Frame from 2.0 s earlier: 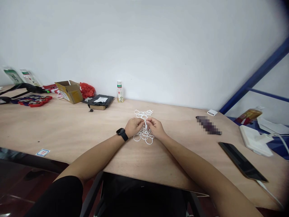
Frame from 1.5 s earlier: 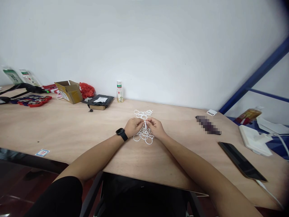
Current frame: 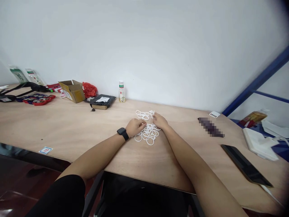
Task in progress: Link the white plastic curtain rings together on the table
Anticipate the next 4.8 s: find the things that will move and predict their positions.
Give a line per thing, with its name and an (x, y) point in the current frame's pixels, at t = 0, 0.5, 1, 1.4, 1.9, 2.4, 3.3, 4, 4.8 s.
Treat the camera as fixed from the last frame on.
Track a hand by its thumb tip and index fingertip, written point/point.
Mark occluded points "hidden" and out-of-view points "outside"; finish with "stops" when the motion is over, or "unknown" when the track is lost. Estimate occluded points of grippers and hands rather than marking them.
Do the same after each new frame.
left hand: (146, 124)/(146, 125) (146, 124)/(147, 124) (144, 122)/(147, 118) (147, 123)/(148, 124) (150, 125)/(146, 127) (148, 124)/(146, 126) (144, 120)/(144, 123) (144, 125)/(146, 119) (143, 123)/(141, 124)
right hand: (155, 120)/(152, 117) (155, 120)/(154, 121) (152, 118)/(151, 118) (150, 122)/(149, 122) (149, 122)/(147, 122) (149, 122)/(148, 123) stops

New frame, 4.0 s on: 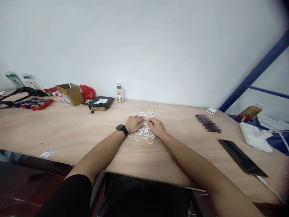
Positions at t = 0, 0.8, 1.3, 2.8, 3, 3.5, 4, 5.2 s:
left hand: (143, 124)/(145, 118) (142, 122)/(140, 123) (139, 123)/(140, 123) (145, 122)/(147, 118) (145, 121)/(146, 117) (145, 121)/(145, 119) (143, 124)/(143, 125) (144, 120)/(145, 120)
right hand: (148, 122)/(146, 122) (148, 122)/(146, 123) (147, 122)/(146, 122) (147, 122)/(145, 120) (147, 122)/(146, 121) (148, 123)/(146, 123) (155, 117)/(153, 116) (145, 124)/(142, 124)

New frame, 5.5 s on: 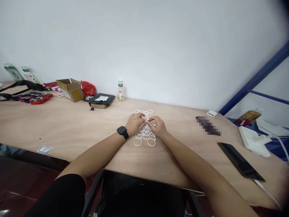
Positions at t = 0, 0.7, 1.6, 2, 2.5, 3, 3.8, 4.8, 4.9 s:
right hand: (148, 121)/(148, 120) (148, 122)/(145, 118) (147, 122)/(145, 122) (154, 116)/(152, 113) (149, 120)/(145, 116) (149, 121)/(149, 116) (146, 118)/(143, 116) (146, 120)/(144, 120) (146, 120)/(144, 120)

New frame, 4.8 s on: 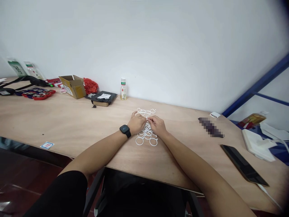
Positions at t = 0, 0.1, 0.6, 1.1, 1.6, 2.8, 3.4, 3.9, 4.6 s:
white plastic curtain ring: hidden hidden (141, 112) (143, 112) (137, 114) (147, 116) (146, 119) hidden hidden
left hand: (147, 121)/(145, 123) (147, 121)/(146, 123) (143, 117)/(144, 114) (143, 116)/(143, 114) (138, 118)/(137, 118) (146, 120)/(147, 120) stops
right hand: (148, 120)/(147, 120) (149, 119)/(146, 119) (148, 121)/(146, 122) (147, 122)/(146, 123) (148, 122)/(146, 122) (151, 117)/(150, 113) (149, 119)/(147, 119) stops

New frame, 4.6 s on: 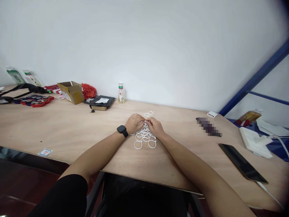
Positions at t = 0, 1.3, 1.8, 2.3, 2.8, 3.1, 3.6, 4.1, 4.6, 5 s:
white plastic curtain ring: hidden hidden hidden (135, 118) (138, 113) (145, 119) (147, 121) (146, 123) hidden hidden
left hand: (145, 123)/(146, 122) (146, 122)/(147, 122) (137, 117)/(137, 117) (135, 121)/(132, 121) (140, 117)/(138, 112) (145, 123)/(145, 119) (146, 125)/(146, 124) (146, 124)/(143, 125) (145, 124)/(142, 126) (144, 125)/(142, 127)

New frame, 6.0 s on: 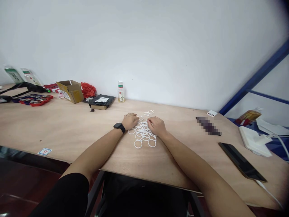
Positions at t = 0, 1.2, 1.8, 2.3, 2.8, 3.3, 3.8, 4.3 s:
white plastic curtain ring: (140, 118) (139, 119) (139, 121) (139, 121) (138, 121) (136, 121) hidden hidden
left hand: (137, 120)/(139, 118) (136, 121)/(138, 120) (138, 120)/(137, 122) (140, 119)/(140, 120) (138, 121)/(139, 120) (135, 120)/(134, 120) (138, 116)/(138, 116) (146, 120)/(147, 119)

